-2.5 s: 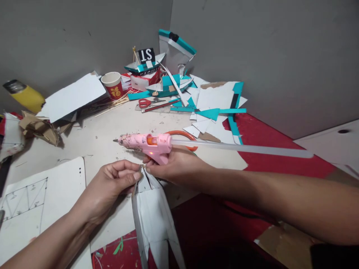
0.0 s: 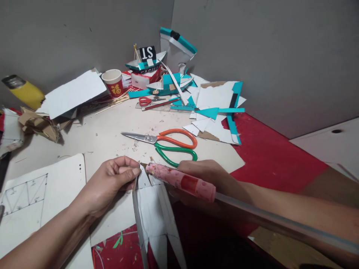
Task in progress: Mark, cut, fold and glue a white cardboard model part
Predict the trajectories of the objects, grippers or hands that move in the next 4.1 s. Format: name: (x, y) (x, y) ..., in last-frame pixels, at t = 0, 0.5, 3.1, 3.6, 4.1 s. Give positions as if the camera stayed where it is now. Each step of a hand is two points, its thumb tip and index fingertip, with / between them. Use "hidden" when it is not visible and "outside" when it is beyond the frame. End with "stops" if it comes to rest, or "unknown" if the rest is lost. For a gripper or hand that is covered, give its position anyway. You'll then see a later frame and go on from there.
pink hot glue gun: (182, 182) (181, 183) (160, 146) stops
white cardboard boat hull: (154, 212) (153, 213) (161, 211) stops
right hand: (172, 194)/(162, 183) (172, 193)/(167, 187) (146, 166)/(142, 150) unknown

